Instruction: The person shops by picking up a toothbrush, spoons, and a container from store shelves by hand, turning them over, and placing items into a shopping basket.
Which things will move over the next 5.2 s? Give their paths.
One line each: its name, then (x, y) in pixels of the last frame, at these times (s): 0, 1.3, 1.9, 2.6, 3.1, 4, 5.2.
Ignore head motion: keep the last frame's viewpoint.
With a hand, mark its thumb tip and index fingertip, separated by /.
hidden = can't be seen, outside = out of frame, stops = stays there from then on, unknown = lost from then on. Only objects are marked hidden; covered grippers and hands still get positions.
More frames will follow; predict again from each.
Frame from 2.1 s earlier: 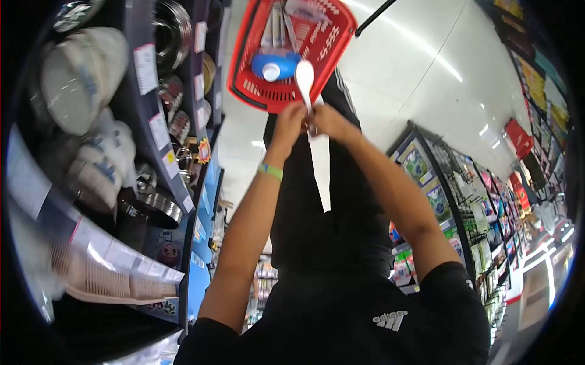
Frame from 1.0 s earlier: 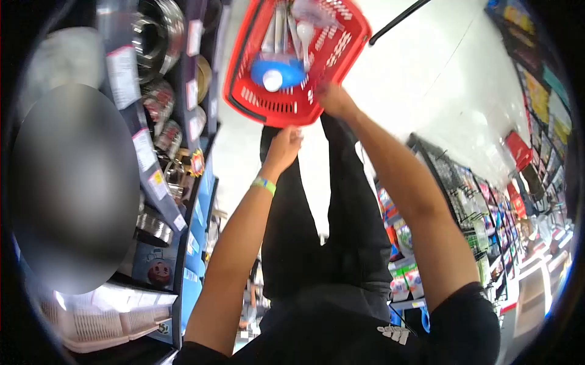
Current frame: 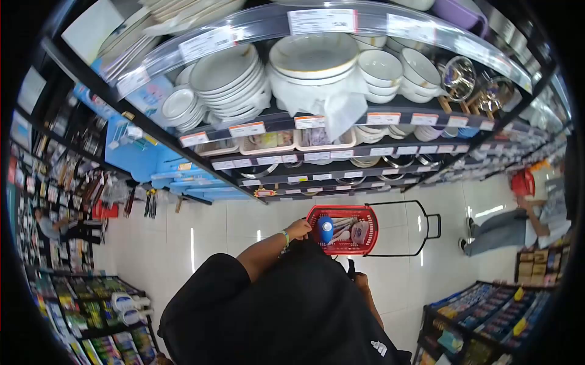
pink-handled spoon on green card: hidden hidden hidden hidden (262, 163) (259, 192) (334, 252)
left hand: (312, 228)/(311, 231) (277, 187)/(281, 186) (257, 144)/(259, 140) (255, 141)/(257, 137) (248, 143)/(257, 143) (241, 169)/(249, 164) (329, 233)/(332, 216)
right hand: (351, 276)/(348, 275) (307, 231)/(306, 230) (268, 142)/(272, 140) (280, 135)/(287, 135) (278, 177)/(277, 172) (280, 197)/(273, 195) (354, 276)/(329, 263)

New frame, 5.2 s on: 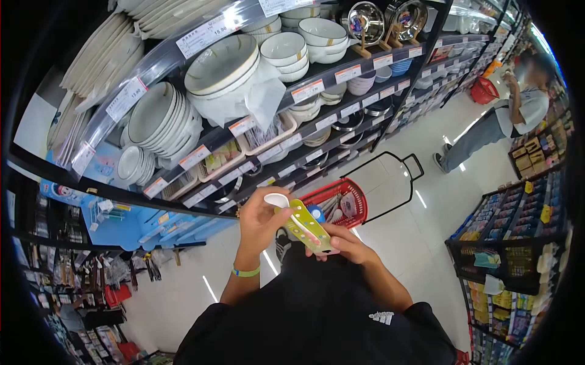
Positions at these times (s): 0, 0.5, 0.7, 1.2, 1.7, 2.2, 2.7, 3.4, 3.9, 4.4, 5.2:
pink-handled spoon on green card: (304, 225) (330, 206) (317, 199) (271, 180) (253, 175) (240, 182) (225, 198) (211, 219) (252, 232) (309, 233) (303, 219)
left hand: (290, 210)/(285, 193) (306, 214)/(302, 194) (306, 218)/(308, 199) (263, 202)/(263, 185) (246, 199)/(242, 186) (234, 205)/(234, 190) (218, 206)/(221, 198) (189, 204)/(187, 193) (227, 210)/(230, 204) (282, 210)/(285, 201) (277, 205)/(279, 192)
right hand: (334, 239)/(309, 238) (354, 203)/(352, 198) (332, 209)/(331, 192) (276, 210)/(281, 198) (256, 203)/(263, 198) (247, 207)/(253, 203) (237, 219)/(240, 214) (226, 227)/(229, 231) (262, 232)/(272, 240) (324, 238)/(328, 246) (324, 230)/(320, 233)

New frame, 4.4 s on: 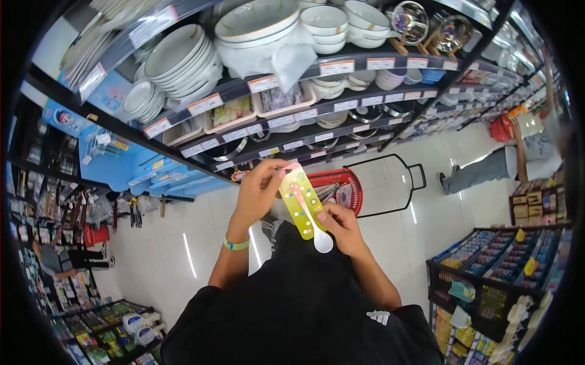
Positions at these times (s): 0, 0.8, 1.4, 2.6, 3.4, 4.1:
pink-handled spoon on green card: (304, 204) (303, 187) (258, 185) (308, 188) (255, 161) (275, 177)
left hand: (283, 173)/(288, 166) (280, 164)/(286, 151) (238, 151)/(240, 141) (288, 156)/(285, 151) (222, 141)/(233, 128) (250, 182)/(255, 154)
right hand: (320, 214)/(321, 224) (321, 205)/(316, 208) (277, 193)/(267, 195) (325, 213)/(311, 219) (272, 191)/(260, 195) (291, 204)/(280, 214)

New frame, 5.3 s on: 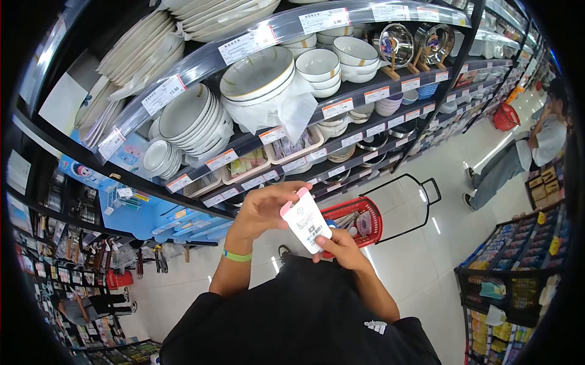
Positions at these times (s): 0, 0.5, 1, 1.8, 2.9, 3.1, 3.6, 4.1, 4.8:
pink-handled spoon on green card: (307, 222) (307, 221) (314, 224) (313, 231) (312, 233) (316, 234) (320, 238) (310, 234) (310, 228)
left hand: (290, 232)/(297, 199) (290, 232)/(295, 201) (299, 231)/(305, 203) (299, 237)/(305, 208) (297, 237)/(303, 206) (302, 239)/(308, 210) (307, 243)/(309, 214) (296, 235)/(297, 209) (294, 231)/(297, 202)
right hand: (318, 239)/(310, 243) (316, 234)/(311, 241) (323, 244)/(316, 239) (329, 250)/(317, 248) (327, 251)/(314, 247) (330, 251)/(317, 247) (334, 252)/(321, 249) (327, 252)/(315, 245) (330, 238)/(315, 237)

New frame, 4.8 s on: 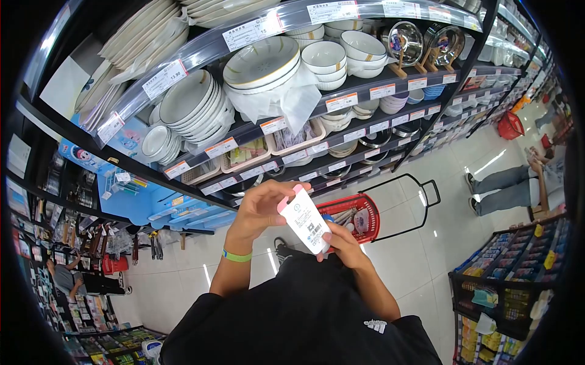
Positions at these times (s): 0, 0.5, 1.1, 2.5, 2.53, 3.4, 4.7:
pink-handled spoon on green card: (305, 222) (313, 226) (309, 223) (307, 226) (307, 226) (309, 228) (312, 239)
left hand: (288, 224)/(293, 194) (298, 229)/(299, 202) (292, 227)/(297, 197) (290, 230)/(293, 200) (291, 230)/(294, 201) (292, 232)/(294, 202) (295, 225)/(297, 209)
right hand: (325, 234)/(310, 232) (330, 238)/(316, 235) (326, 239)/(312, 236) (321, 245)/(310, 240) (322, 245)/(310, 240) (324, 247)/(312, 239) (331, 270)/(314, 240)

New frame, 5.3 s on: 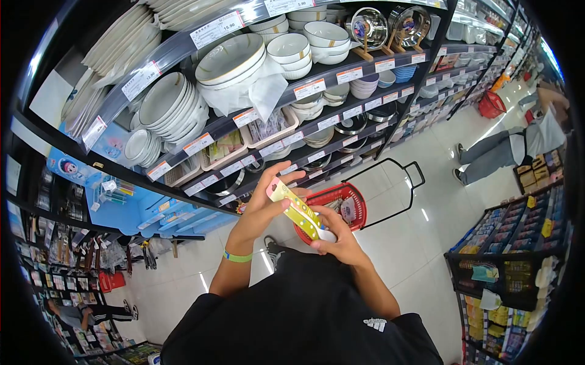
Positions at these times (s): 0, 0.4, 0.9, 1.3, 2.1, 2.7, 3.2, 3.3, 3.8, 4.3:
pink-handled spoon on green card: (299, 212) (297, 211) (309, 203) (360, 251) (351, 239) (332, 219) (334, 224) (333, 225) (331, 223) (334, 213)
left hand: (291, 200)/(291, 164) (291, 203)/(299, 187) (314, 214)/(318, 208) (282, 255)/(279, 253) (305, 239)/(307, 239) (328, 221)/(328, 223) (329, 217)/(330, 218) (331, 218)/(331, 219) (327, 222)/(327, 224) (305, 221)/(304, 224)
right hand: (312, 244)/(311, 212) (306, 237)/(300, 223) (323, 219)/(318, 221) (361, 258)/(358, 261) (355, 247)/(352, 250) (335, 221)/(333, 221) (329, 223)/(334, 227) (333, 226)/(335, 226) (330, 224)/(328, 226) (341, 249)/(337, 253)

